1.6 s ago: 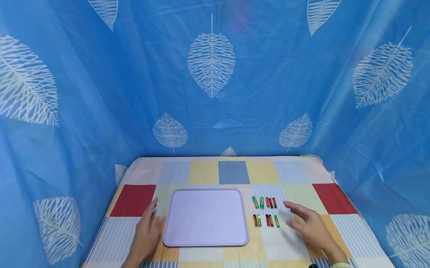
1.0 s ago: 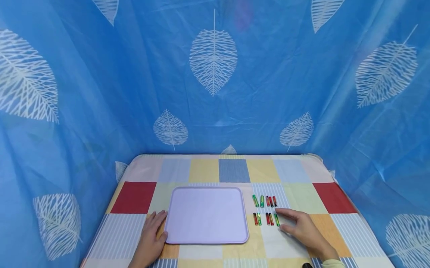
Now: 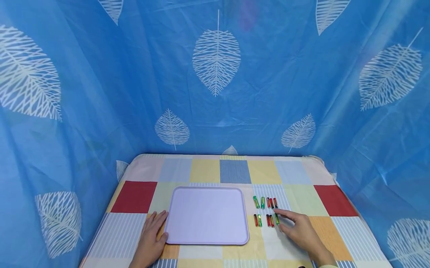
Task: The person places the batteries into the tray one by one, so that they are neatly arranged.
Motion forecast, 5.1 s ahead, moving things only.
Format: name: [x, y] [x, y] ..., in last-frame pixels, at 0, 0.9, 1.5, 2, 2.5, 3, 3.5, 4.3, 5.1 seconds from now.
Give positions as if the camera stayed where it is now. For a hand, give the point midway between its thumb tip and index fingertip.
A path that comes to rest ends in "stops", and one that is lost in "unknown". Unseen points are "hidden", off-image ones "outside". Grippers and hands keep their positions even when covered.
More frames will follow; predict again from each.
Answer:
green battery: [277, 219] [227, 205] [201, 203] [184, 208] [174, 212] stops
right hand: [278, 219] [228, 205] [201, 204] [183, 208] [172, 212] [169, 214] [180, 212] [215, 205] [249, 207]

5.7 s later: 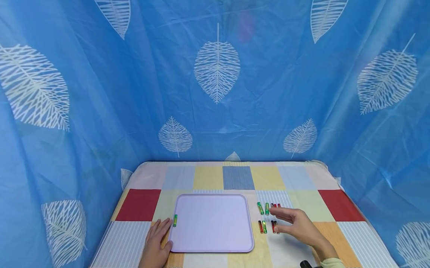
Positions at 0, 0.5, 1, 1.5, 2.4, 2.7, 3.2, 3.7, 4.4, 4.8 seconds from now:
red and black battery: [276, 226] [276, 226] [276, 226] [277, 227] [274, 222] [264, 220] [247, 218] [230, 216] [212, 215] [201, 215]
right hand: [273, 220] [280, 225] [277, 227] [277, 229] [275, 223] [265, 221] [248, 219] [232, 217] [212, 216] [202, 215]

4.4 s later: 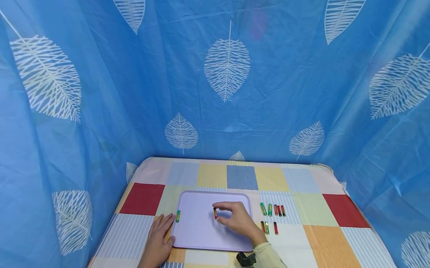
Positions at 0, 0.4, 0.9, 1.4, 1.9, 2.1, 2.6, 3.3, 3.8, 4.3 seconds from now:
red and black battery: [216, 213] [205, 212] [192, 212] [185, 216] [181, 216] stops
right hand: [216, 214] [205, 213] [192, 213] [184, 216] [180, 216] [180, 216] [180, 217] [201, 219] [217, 220] [235, 222]

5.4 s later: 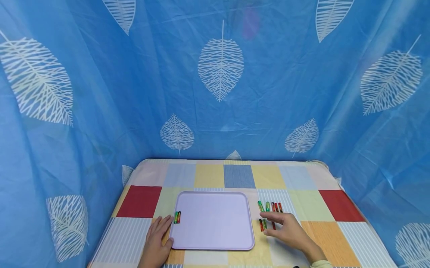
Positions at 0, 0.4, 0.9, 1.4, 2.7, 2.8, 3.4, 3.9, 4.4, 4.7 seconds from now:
red and black battery: [273, 225] [273, 225] [274, 224] [274, 224] [253, 218] [250, 217] [232, 215] [221, 213] [209, 212] [203, 210]
right hand: [263, 224] [272, 224] [272, 225] [273, 226] [252, 220] [250, 219] [232, 217] [220, 215] [208, 213] [202, 212]

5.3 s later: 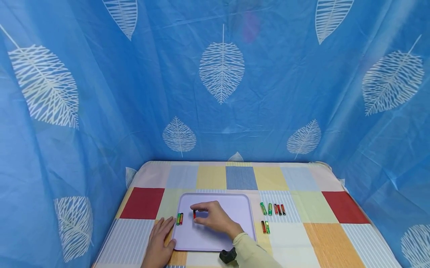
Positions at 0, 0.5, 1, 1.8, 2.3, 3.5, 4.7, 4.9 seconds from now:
red and black battery: [194, 214] [189, 217] [184, 218] stops
right hand: [193, 216] [186, 218] [182, 219] [183, 219] [193, 217] [225, 218] [258, 222] [263, 223]

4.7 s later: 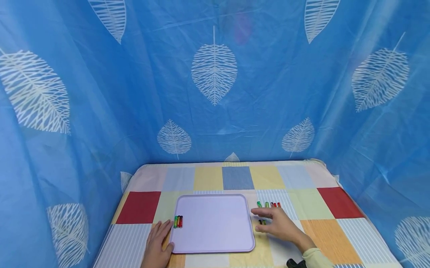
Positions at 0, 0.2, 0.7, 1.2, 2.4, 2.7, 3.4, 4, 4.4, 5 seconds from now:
green battery: [264, 223] [264, 223] [264, 223] [264, 225] [257, 216] [250, 214] [231, 213] [220, 214] [213, 215] [202, 216]
right hand: [255, 221] [260, 222] [266, 226] [263, 227] [257, 218] [250, 215] [231, 214] [219, 215] [213, 216] [201, 218]

